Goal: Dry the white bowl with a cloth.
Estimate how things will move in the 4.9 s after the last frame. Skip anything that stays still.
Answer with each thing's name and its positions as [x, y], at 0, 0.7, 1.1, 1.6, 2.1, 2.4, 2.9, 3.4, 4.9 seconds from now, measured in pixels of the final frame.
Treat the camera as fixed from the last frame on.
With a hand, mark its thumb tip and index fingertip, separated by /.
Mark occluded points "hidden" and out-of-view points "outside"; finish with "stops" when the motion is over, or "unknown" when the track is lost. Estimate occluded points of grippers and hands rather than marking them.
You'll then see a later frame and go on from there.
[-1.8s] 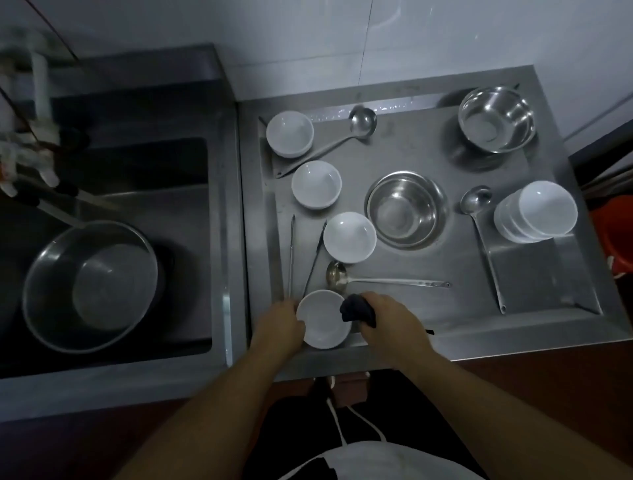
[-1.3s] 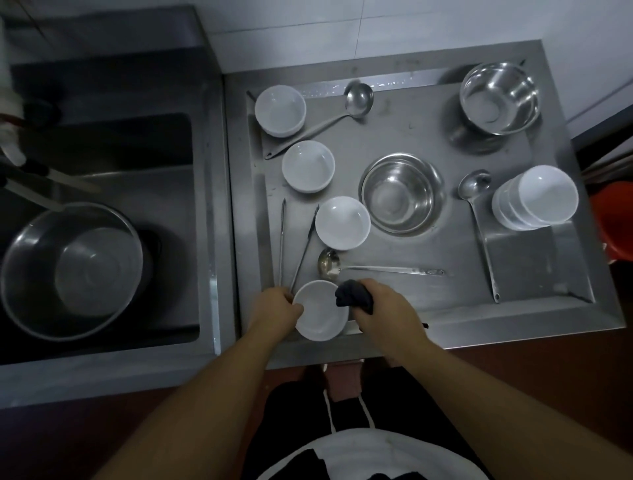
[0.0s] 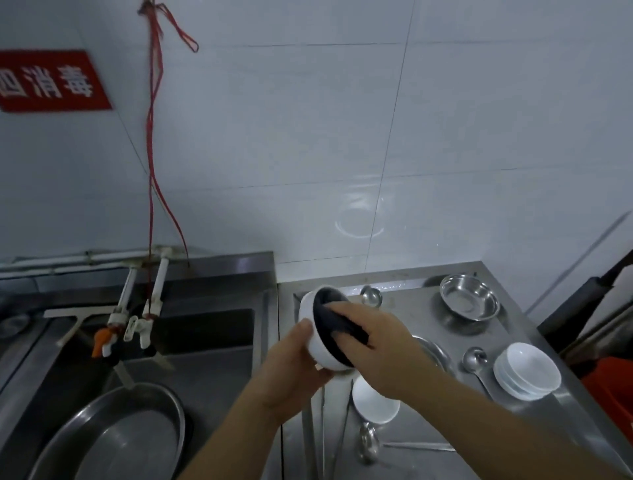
dark cloth: [336, 328] [356, 358] [364, 350] [344, 314] [368, 363] [362, 379] [370, 369] [370, 300] [371, 294]
small white bowl: [324, 329] [322, 320] [316, 318] [321, 306] [333, 315] [337, 318] [334, 302] [314, 312] [338, 313]
left hand: [319, 314]/[338, 312] [333, 316]/[325, 293] [340, 304]/[356, 304] [328, 294]/[319, 279] [355, 342]/[322, 277] [353, 332]/[328, 275] [298, 308]/[321, 302] [302, 306]/[309, 302] [313, 287]/[333, 281]
right hand: [338, 329]/[323, 304] [339, 308]/[337, 327] [335, 306]/[332, 319] [340, 294]/[327, 297] [356, 281]/[328, 308] [359, 285]/[325, 298] [379, 288]/[342, 294] [379, 270]/[374, 269] [364, 256]/[343, 268]

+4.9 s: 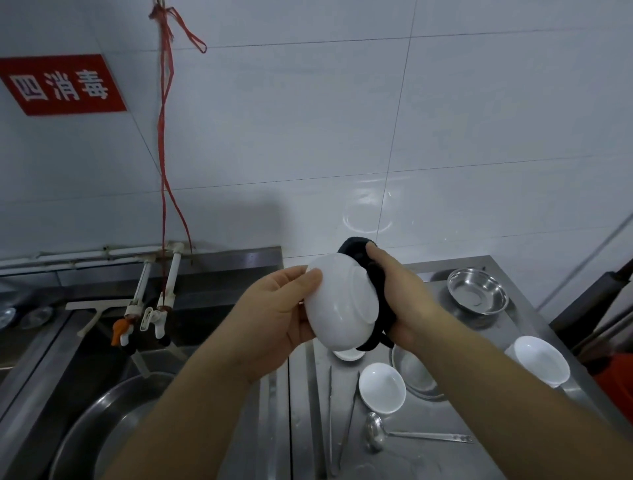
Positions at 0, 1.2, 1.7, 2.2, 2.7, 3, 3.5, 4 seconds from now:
dark cloth: [374, 284] [364, 303] [374, 290] [372, 347] [426, 350] [486, 368] [621, 391] outside
small white bowl: [341, 301] [346, 259] [341, 282] [350, 303] [381, 327] [437, 346] [559, 373] [625, 419]
left hand: [316, 275]/[336, 270] [349, 282]/[353, 291] [357, 312]/[350, 318] [319, 298]/[320, 282] [345, 322]/[354, 315] [404, 335]/[410, 331] [530, 362]/[532, 361] [607, 410]/[597, 407]
right hand: [366, 247]/[347, 260] [368, 268]/[351, 268] [347, 256]/[352, 264] [372, 282]/[352, 300] [411, 318]/[408, 310] [471, 340]/[471, 333] [600, 374]/[602, 362] outside

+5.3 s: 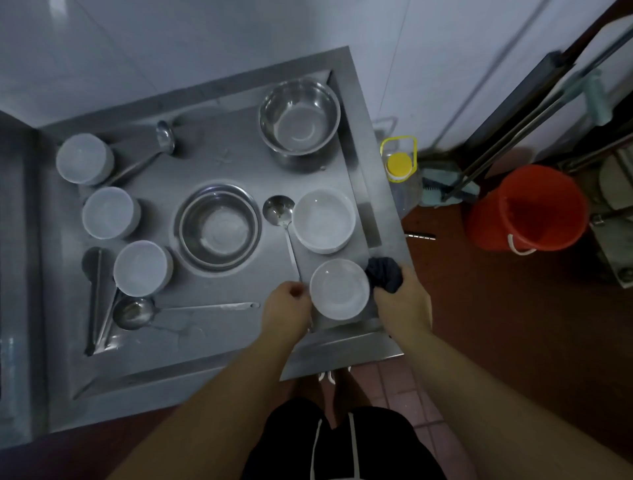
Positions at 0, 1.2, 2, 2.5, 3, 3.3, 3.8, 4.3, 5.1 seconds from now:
dark cloth: [384, 274] [140, 293] [159, 279] [133, 273] outside outside outside outside outside
small white bowl: [141, 267] [141, 267] [151, 270] [122, 263] outside outside outside outside outside
left hand: [305, 291]/[305, 288] [90, 304]/[94, 305] [139, 254]/[146, 244] [98, 253]/[107, 249] outside/[10, 265] outside outside outside outside
right hand: [378, 286]/[384, 278] [151, 309]/[141, 298] [170, 297]/[154, 288] [137, 290]/[134, 279] outside outside outside outside outside

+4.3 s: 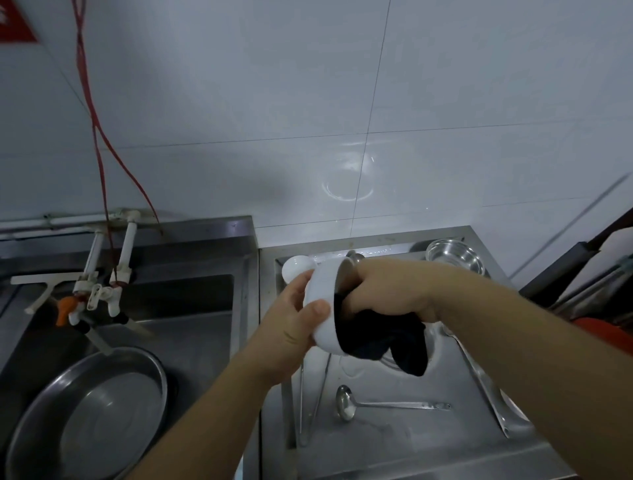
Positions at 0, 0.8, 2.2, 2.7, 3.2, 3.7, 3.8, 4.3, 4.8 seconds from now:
dark cloth: [384, 335] [337, 290] [375, 350] [368, 347] [348, 243] [356, 236] [364, 245] [397, 290] [384, 287]
small white bowl: [328, 305] [324, 301] [350, 297] [338, 279] [336, 301] [350, 290] [352, 291] [375, 251] [364, 241]
left hand: [340, 299]/[338, 279] [333, 288]/[327, 276] [308, 281]/[319, 284] [300, 279]/[319, 269] [327, 281]/[337, 283] [336, 299]/[347, 300] [340, 299]/[350, 303] [360, 280]/[368, 271] [354, 268]/[359, 264]
right hand: [340, 315]/[333, 313] [339, 288]/[329, 284] [382, 265]/[345, 278] [386, 270]/[349, 290] [343, 251]/[341, 227] [368, 220]/[352, 217] [372, 226]/[350, 233] [379, 239]/[364, 250] [371, 244]/[356, 251]

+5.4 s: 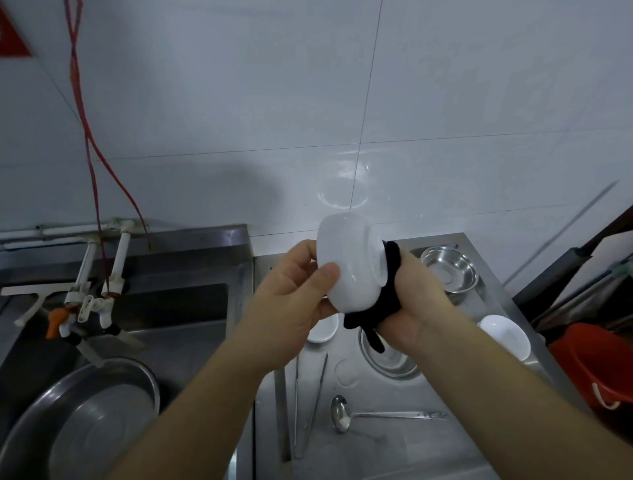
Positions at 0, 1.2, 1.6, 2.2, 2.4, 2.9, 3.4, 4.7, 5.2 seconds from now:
dark cloth: [382, 300] [374, 335] [381, 340] [464, 350] [510, 359] [630, 374] [627, 419] [593, 378] [544, 370]
small white bowl: [351, 261] [339, 303] [347, 315] [417, 336] [461, 339] [581, 367] [584, 416] [532, 398] [532, 398]
left hand: [332, 266]/[342, 252] [353, 337]/[355, 321] [309, 316]/[319, 308] [380, 327]/[383, 319] [423, 329]/[430, 321] [548, 359]/[541, 355] [556, 407]/[553, 405] [510, 392]/[507, 392] [487, 389]/[475, 386]
right hand: [363, 251]/[349, 259] [357, 281]/[346, 288] [373, 291]/[362, 288] [451, 322]/[453, 310] [498, 335]/[490, 320] [609, 365]/[622, 349] [613, 415]/[614, 396] [590, 386]/[592, 376] [549, 385]/[554, 380]

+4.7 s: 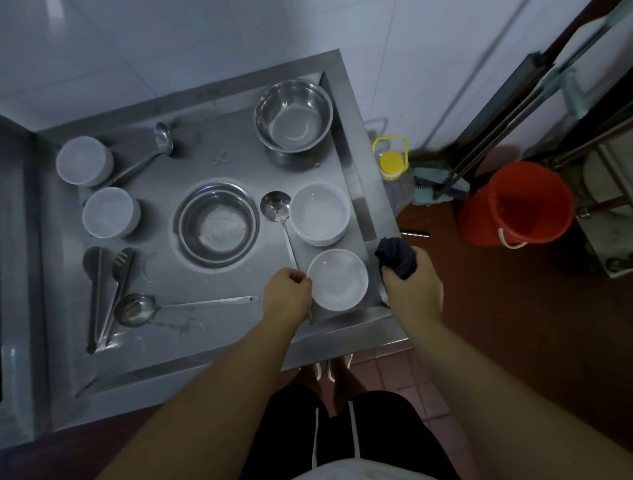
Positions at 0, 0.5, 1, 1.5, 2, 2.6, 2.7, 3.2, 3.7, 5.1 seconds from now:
dark cloth: [396, 256] [297, 264] [163, 266] [95, 249] [120, 213] [112, 204] [102, 201] outside outside outside
small white bowl: [110, 213] [110, 213] [110, 213] [110, 213] [110, 213] [103, 213] [101, 218] [5, 218] outside outside
left hand: [305, 278]/[305, 277] [240, 288]/[238, 283] [106, 302]/[109, 299] [57, 271]/[61, 274] [89, 222]/[91, 221] [81, 217]/[83, 221] [76, 218]/[80, 222] outside/[3, 224] outside outside
right hand: [389, 266]/[395, 254] [303, 280]/[301, 276] [171, 280]/[164, 268] [97, 258]/[98, 245] [121, 222]/[123, 208] [110, 213]/[114, 198] [99, 211]/[104, 196] outside outside outside

